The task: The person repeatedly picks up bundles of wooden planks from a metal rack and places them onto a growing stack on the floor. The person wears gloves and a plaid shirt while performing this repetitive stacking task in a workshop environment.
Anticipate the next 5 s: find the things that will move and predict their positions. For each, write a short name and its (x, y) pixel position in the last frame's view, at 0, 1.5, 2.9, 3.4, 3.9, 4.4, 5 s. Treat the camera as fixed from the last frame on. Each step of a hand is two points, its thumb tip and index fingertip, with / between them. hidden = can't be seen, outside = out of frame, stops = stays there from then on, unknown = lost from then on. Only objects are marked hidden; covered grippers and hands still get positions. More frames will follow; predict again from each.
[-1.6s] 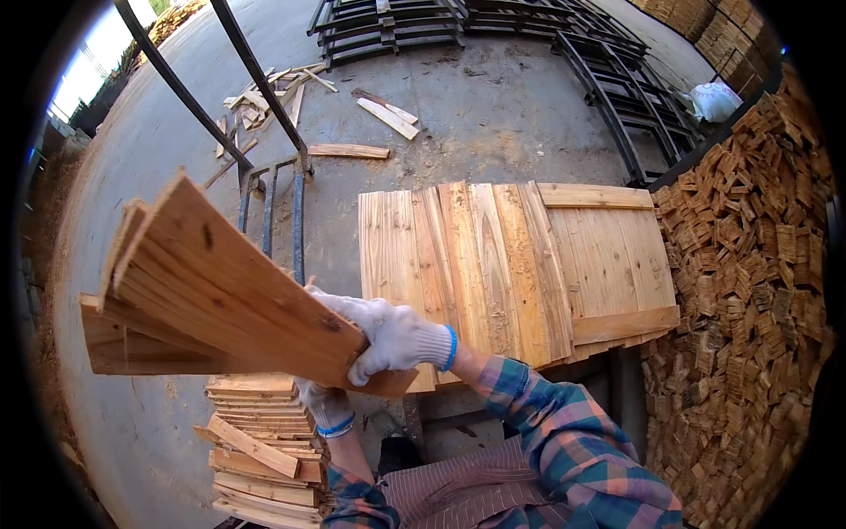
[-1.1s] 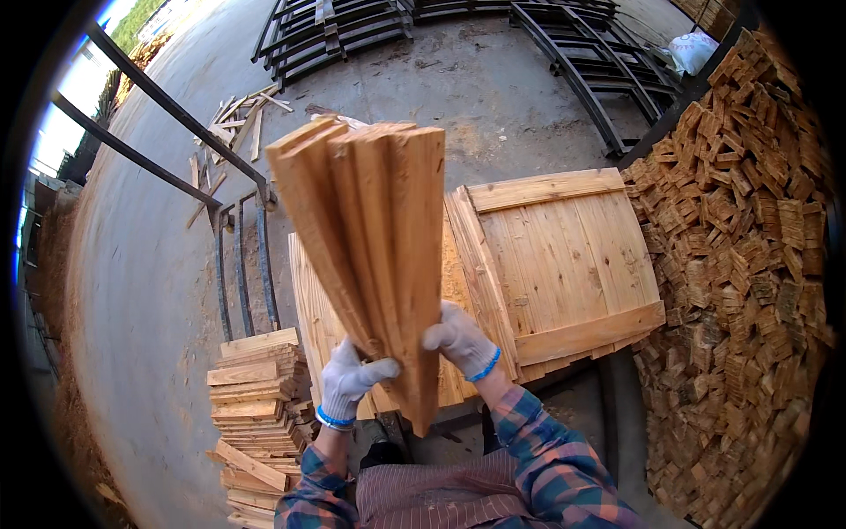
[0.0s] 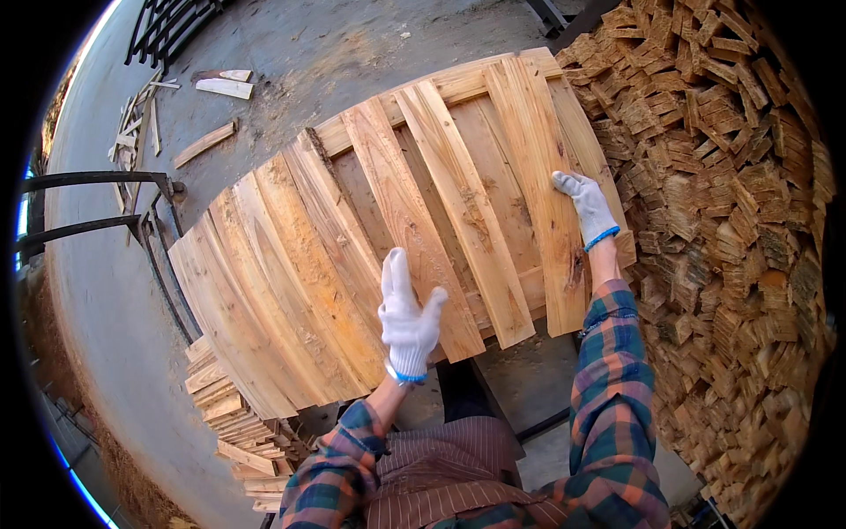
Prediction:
bundle of wooden planks: (535, 198) (475, 198) hidden hidden (481, 196) stops
bundle of wooden planks: hidden hidden (276, 447) (289, 450) (340, 470) (129, 418) (304, 190)
left hand: (432, 284)/(384, 250) (381, 279)/(338, 255) (280, 470)/(292, 473) (285, 468)/(299, 473) (292, 487)/(307, 474) (168, 466)/(163, 412) (317, 347)/(275, 294)
right hand: (556, 172)/(550, 175) (560, 161)/(566, 137) (291, 470)/(270, 449) (300, 469)/(288, 452) (300, 489)/(295, 465) (202, 473)/(135, 441) (320, 359)/(315, 272)

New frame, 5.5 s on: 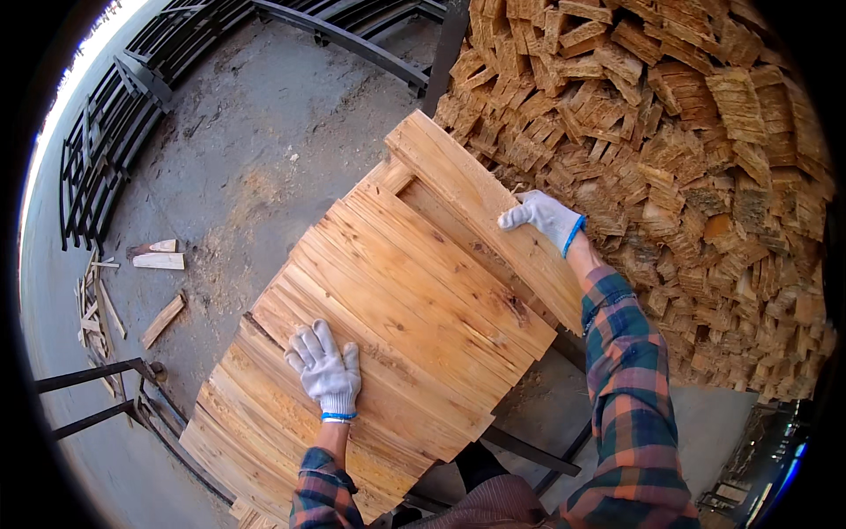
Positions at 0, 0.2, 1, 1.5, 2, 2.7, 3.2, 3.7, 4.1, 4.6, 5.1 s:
bundle of wooden planks: (489, 218) (446, 236) (447, 220) (477, 220) (479, 211) stops
reddish wooden plank: hidden hidden (439, 234) (460, 227) (505, 381) (475, 427) (454, 460) (350, 488) (349, 481) (222, 361) (209, 360)
pale wooden plank: hidden hidden hidden hidden hidden hidden hidden hidden (336, 527) (350, 512) (347, 508)
left hand: (346, 349)/(311, 328) (342, 356)/(307, 332) (340, 354)/(308, 331) (340, 344)/(310, 322) (233, 471)/(215, 477) (261, 496)/(258, 494) (258, 498)/(259, 496) outside/(346, 515) outside (323, 495)/(289, 494) (316, 496)/(286, 492)
right hand: (493, 226)/(494, 223) (469, 240)/(465, 229) (471, 208)/(472, 179) (459, 264)/(482, 195) (516, 380)/(528, 357) (477, 432)/(485, 416) (454, 476)/(446, 460) (372, 526)/(314, 501) (345, 511)/(300, 501) (223, 414)/(188, 397) (213, 426)/(181, 423)

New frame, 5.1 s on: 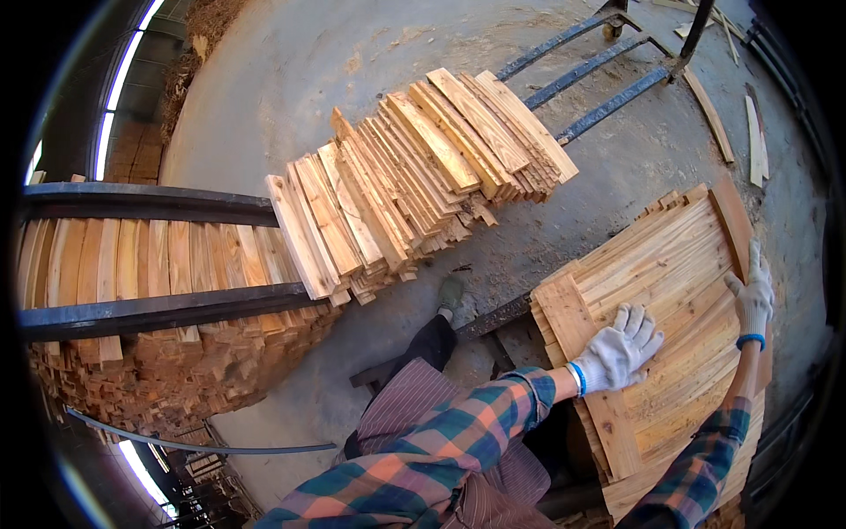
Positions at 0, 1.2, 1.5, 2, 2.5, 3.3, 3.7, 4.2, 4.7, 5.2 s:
reddish wooden plank: (744, 271) (755, 309) stops
bundle of wooden planks: hidden (352, 205) (362, 218) (376, 279) (373, 284) (825, 236) (780, 349) (804, 343) (681, 367) (661, 333)
orange wooden plank: hidden hidden hidden (345, 196) (333, 196) hidden hidden hidden (729, 433) (718, 484)
left hand: (640, 376)/(655, 333) (331, 257)/(297, 247) (319, 258)/(289, 248) (354, 318)/(354, 302) (364, 308)/(358, 296) (689, 377)/(735, 293) (700, 400)/(735, 323) (719, 394)/(730, 376) (669, 340)/(669, 332) (654, 327)/(650, 291)
right hand: (733, 277)/(753, 239) (362, 224)/(385, 182) (378, 221)/(399, 187) (394, 305)/(410, 303) (381, 303)/(402, 291) (707, 443)/(810, 370) (704, 418)/(756, 386) (735, 422)/(778, 415) (705, 390)/(716, 396) (688, 465)/(713, 441)

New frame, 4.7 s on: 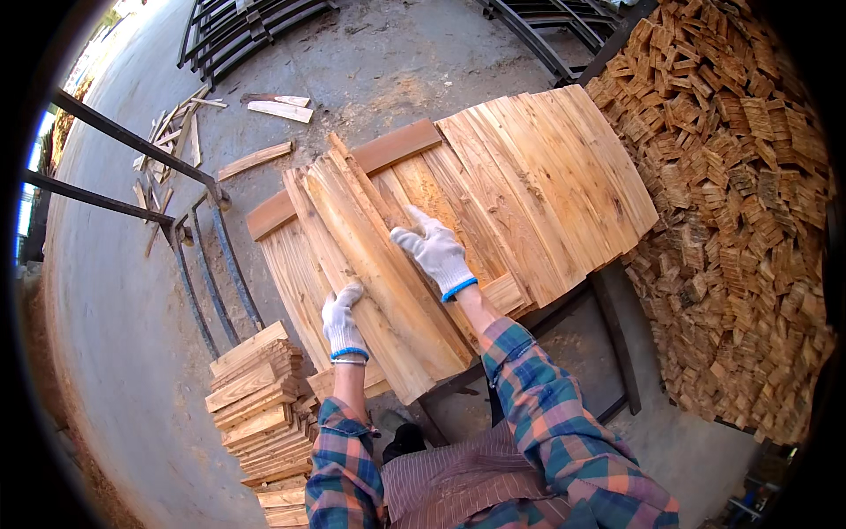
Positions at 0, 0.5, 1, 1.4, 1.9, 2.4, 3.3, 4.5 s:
bundle of wooden planks: (377, 271) (369, 274) (360, 281) (351, 284) (353, 288) (369, 268) (361, 251) (357, 272)
orange wooden plank: (390, 231) (496, 186) (527, 128) (515, 101) (501, 107) (491, 115) stops
left hand: (352, 289)/(352, 284) (348, 301)/(326, 300) (337, 311)/(339, 316) (333, 313)/(329, 322) (335, 319)/(331, 317) (360, 292)/(350, 289) (369, 304)/(311, 290) (290, 324)/(277, 326)
right hand: (388, 244)/(415, 208) (502, 211)/(485, 177) (530, 161)/(511, 123) (511, 132)/(480, 105) (512, 131)/(481, 103) (390, 273)/(408, 221) (387, 265)/(405, 199) (426, 235)/(446, 182)

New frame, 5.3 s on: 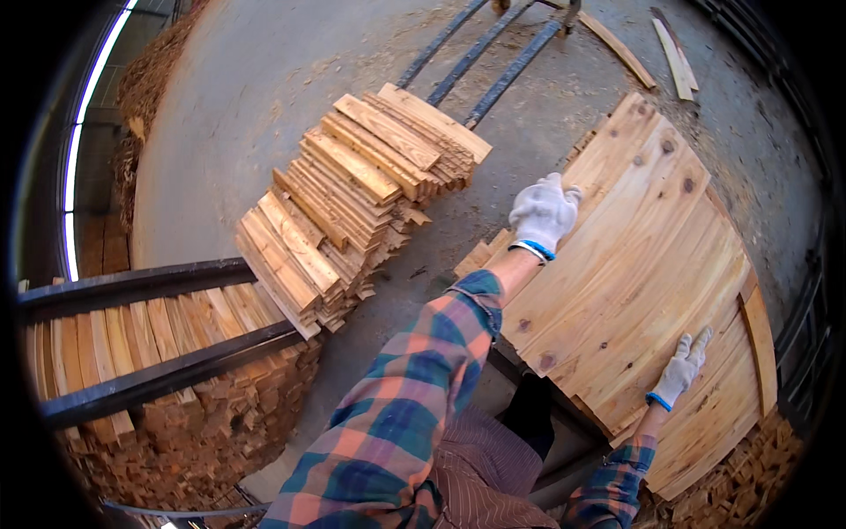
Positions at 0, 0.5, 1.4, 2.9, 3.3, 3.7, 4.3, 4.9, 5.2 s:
bundle of wooden planks: (634, 271) (682, 329) stops
bundle of wooden planks: (284, 264) (284, 264) (280, 279) (343, 314) (312, 257) (523, 202) (664, 266) (599, 247) (589, 230)
pale wooden plank: hidden hidden hidden hidden hidden hidden hidden (682, 438) (659, 458)
left hand: (574, 190)/(553, 187) (357, 284)/(340, 279) (281, 301)/(288, 312) (347, 341)/(363, 339) (317, 325)/(329, 293) (539, 294)/(540, 273) (661, 303)/(650, 258) (630, 277)/(621, 254) (624, 262)/(608, 248)
right hand: (687, 335)/(707, 327) (407, 322)/(417, 278) (312, 317)/(308, 285) (332, 305)/(343, 306) (301, 331)/(326, 239) (593, 406)/(670, 293) (696, 331)/(693, 297) (646, 465)/(688, 433) (662, 459)/(675, 434)

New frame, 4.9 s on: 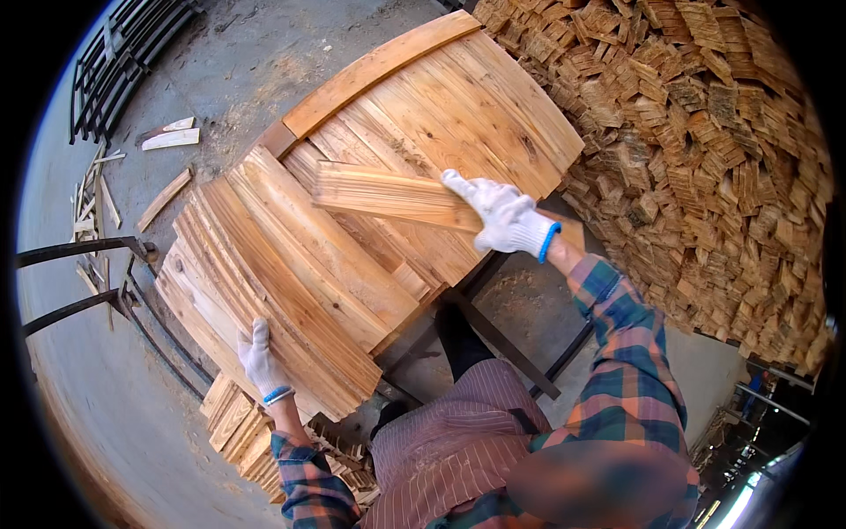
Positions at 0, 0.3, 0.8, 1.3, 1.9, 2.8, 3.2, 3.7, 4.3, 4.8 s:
bundle of wooden planks: (264, 311) (259, 308) (267, 313) (268, 298) (268, 305) (433, 137) (438, 139) (408, 159) (335, 162) (201, 216)
pale wooden plank: (443, 205) (501, 200) (512, 186) (537, 155) (537, 155) (537, 155) (537, 155) (537, 155) (537, 155) hidden
left hand: (257, 321)/(252, 314) (246, 328)/(248, 327) (250, 334)/(249, 329) (260, 321)/(254, 312) (257, 327)/(256, 310) (354, 214)/(336, 206) (367, 213)/(309, 203) (332, 244)/(299, 230) (227, 352)/(217, 377) (233, 343)/(226, 366)
right hand: (487, 240)/(456, 180) (513, 187)/(478, 177) (511, 190)/(482, 178) (320, 271)/(305, 218) (266, 301)/(268, 280) (433, 134)/(438, 123) (439, 129)/(441, 124) (399, 151)/(409, 141) (373, 195)/(336, 124) (217, 207)/(180, 212)

